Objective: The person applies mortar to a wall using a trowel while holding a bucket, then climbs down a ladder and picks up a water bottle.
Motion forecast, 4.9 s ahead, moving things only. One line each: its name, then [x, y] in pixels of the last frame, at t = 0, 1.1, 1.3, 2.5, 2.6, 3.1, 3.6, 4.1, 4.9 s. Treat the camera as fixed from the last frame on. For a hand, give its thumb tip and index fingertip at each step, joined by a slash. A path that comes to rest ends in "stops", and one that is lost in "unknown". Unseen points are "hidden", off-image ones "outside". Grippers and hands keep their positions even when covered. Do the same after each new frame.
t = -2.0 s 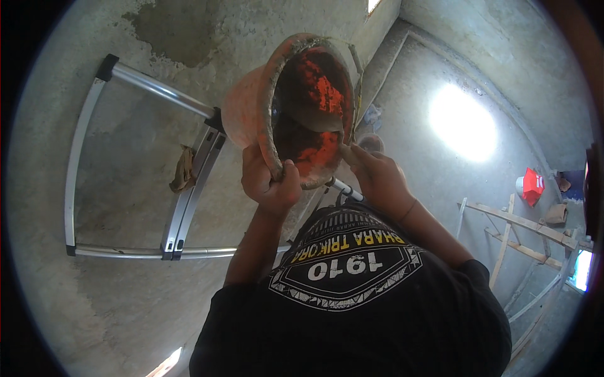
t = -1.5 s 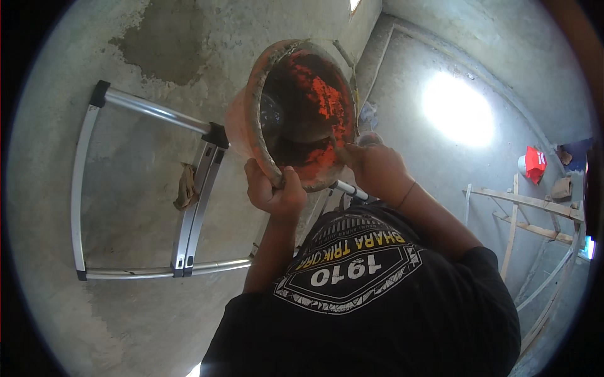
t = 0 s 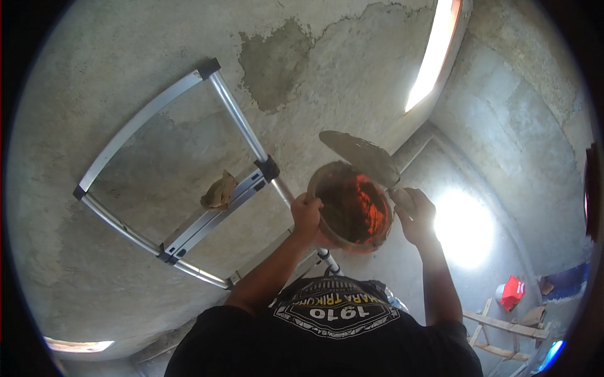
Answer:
wooden-handled trowel: [376, 168] [349, 95] [344, 74] [313, 40] [310, 41] [319, 14] outside [320, 11] [321, 39]
left hand: [316, 203]/[317, 200] [317, 209]/[318, 206] [311, 214]/[313, 212] stops
right hand: [397, 208]/[404, 192] [369, 131]/[375, 115] [364, 107]/[369, 92] [351, 47]/[348, 29] [348, 48]/[345, 30] [352, 28]/[352, 13] [372, 2]/outside [349, 25]/[356, 18] [350, 52]/[356, 48]

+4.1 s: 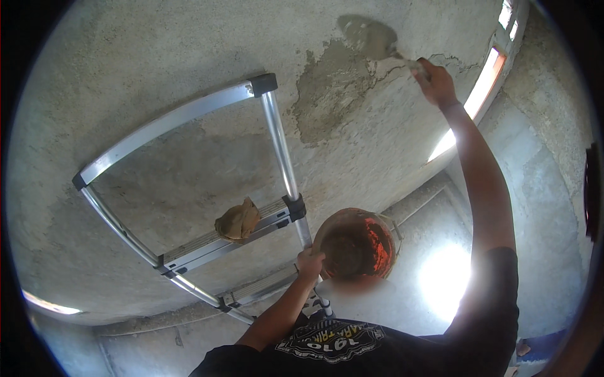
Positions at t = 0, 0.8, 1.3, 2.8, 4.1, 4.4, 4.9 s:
orange mortar bucket: [354, 248] [353, 247] [353, 248] [349, 247] [367, 252] [366, 253] [368, 244]
wooden-handled trowel: [383, 48] [376, 79] [420, 41] [427, 192] [390, 264] [380, 236] [378, 258]
left hand: [322, 255]/[321, 249] [322, 254]/[322, 249] [322, 254]/[321, 249] [321, 253]/[322, 247] [341, 248]/[333, 253] [340, 247]/[332, 252] [339, 251]/[329, 259]
right hand: [410, 72]/[416, 66] [403, 101]/[409, 97] [424, 77]/[427, 75] [426, 226]/[423, 228] [395, 303]/[398, 289] [391, 272]/[388, 258] [384, 292]/[380, 277]

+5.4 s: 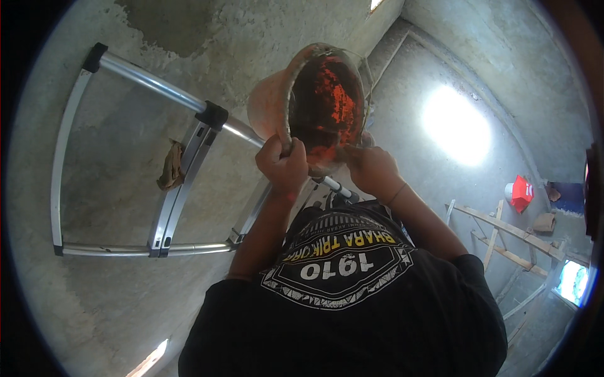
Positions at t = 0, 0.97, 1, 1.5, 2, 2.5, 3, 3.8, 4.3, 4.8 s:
wooden-handled trowel: [329, 138] [358, 91] [357, 85] [345, 6] outside outside outside outside [342, 53] [332, 99]
left hand: [297, 140]/[294, 150] [286, 127]/[281, 136] [285, 129]/[282, 135] [275, 128]/[275, 125] [276, 133]/[278, 136] [281, 135]/[283, 141] [280, 132]/[282, 137] [280, 132]/[282, 137] stops
right hand: [352, 160]/[345, 153] [386, 137]/[388, 116] [386, 136]/[389, 115] [352, 64]/[361, 44] outside outside outside outside [369, 87]/[374, 85] [366, 115]/[371, 103]

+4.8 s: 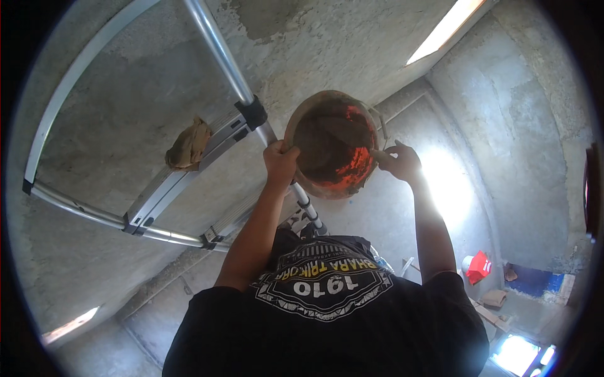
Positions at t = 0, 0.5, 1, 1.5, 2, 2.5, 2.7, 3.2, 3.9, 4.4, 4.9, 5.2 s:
orange mortar bucket: [331, 144] [333, 148] [334, 152] [353, 170] [391, 192] [376, 189] [366, 185] [363, 185] [357, 192] [365, 191] [376, 216] [394, 231]
wooden-handled trowel: [354, 139] [363, 131] [368, 138] [356, 128] [396, 174] [394, 166] [383, 167] [377, 170] [363, 172] [383, 169] [392, 198] [407, 212]
left hand: [296, 149]/[294, 154] [297, 150]/[296, 153] [297, 150]/[291, 158] [305, 171]/[294, 169] [260, 211]/[251, 197] [259, 212]/[249, 202] [256, 216]/[248, 203] [250, 217]/[239, 205] [227, 208]/[216, 187] [218, 187]/[209, 166] unknown
right hand: [380, 166]/[386, 156] [386, 151]/[388, 145] [400, 165]/[399, 165] [394, 166]/[393, 165] [407, 196]/[407, 199] [405, 189]/[403, 194] [393, 192]/[392, 198] [383, 194]/[382, 195] [372, 183]/[373, 186] [386, 185]/[386, 186] [390, 210]/[387, 208] [405, 222]/[403, 223]

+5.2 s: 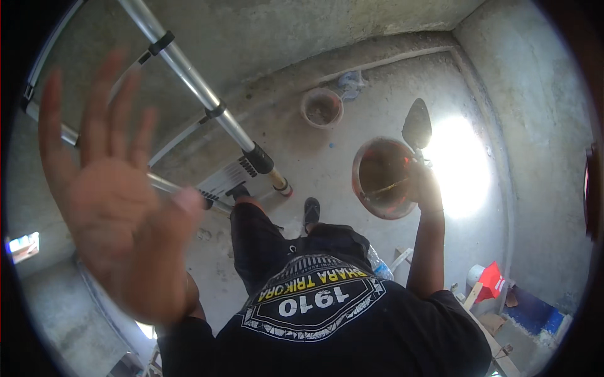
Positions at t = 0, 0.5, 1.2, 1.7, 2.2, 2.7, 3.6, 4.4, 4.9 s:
orange mortar bucket: [387, 178] [400, 177] [269, 199] [142, 252] [99, 240] [79, 230] [52, 265] [48, 277] [52, 287]
wooden-handled trowel: [417, 139] [419, 132] [253, 135] [96, 228] [68, 224] [56, 210] [60, 252] [53, 272] [56, 285]
left hand: [161, 190]/[49, 87] [201, 254]/[97, 63] [234, 210]/[213, 193] [136, 236]/[151, 232] [102, 227]/[103, 224] [74, 237]/[74, 234] [54, 274]/[52, 274] [51, 286]/[50, 288] [56, 295]/[55, 297]
right hand: [412, 159]/[407, 164] [414, 158]/[413, 162] [279, 176]/[281, 174] [111, 258]/[122, 249] [75, 240]/[82, 231] [60, 224]/[66, 222] [65, 264]/[65, 256] [54, 269]/[53, 271] [57, 282]/[56, 283]

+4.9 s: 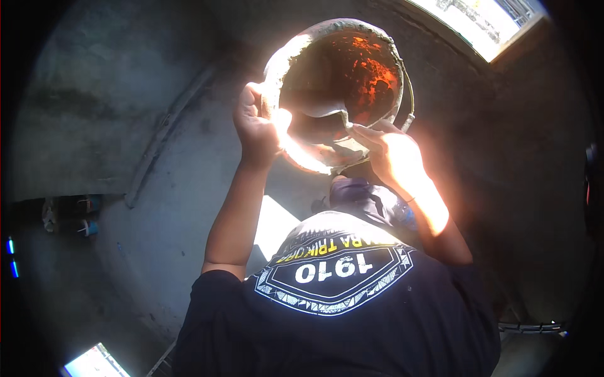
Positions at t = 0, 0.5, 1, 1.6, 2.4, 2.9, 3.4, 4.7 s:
orange mortar bucket: [332, 96] [411, 157] [374, 154] [351, 125] [303, 127] [313, 128] [308, 127] [358, 34]
wooden-handled trowel: [335, 111] [413, 124] [397, 141] [377, 110] [328, 132] [336, 140] [331, 134] [369, 55]
clear plastic water bottle with blue label: [408, 217] [408, 217] [408, 217] [408, 217] [408, 217] [392, 185] [426, 136] [429, 104]
left hand: [279, 106]/[266, 100] [361, 180]/[350, 177] [332, 173]/[320, 171] [305, 144]/[291, 138] [276, 162]/[259, 153] [278, 153]/[262, 141] [285, 155]/[266, 143] [387, 55]/[359, 42]
right hand: [377, 146]/[356, 125] [434, 181]/[426, 154] [414, 183]/[409, 159] [396, 148]/[387, 124] [402, 138]/[398, 120] [397, 195]/[395, 183] [440, 147]/[435, 131] [446, 102]/[436, 102]

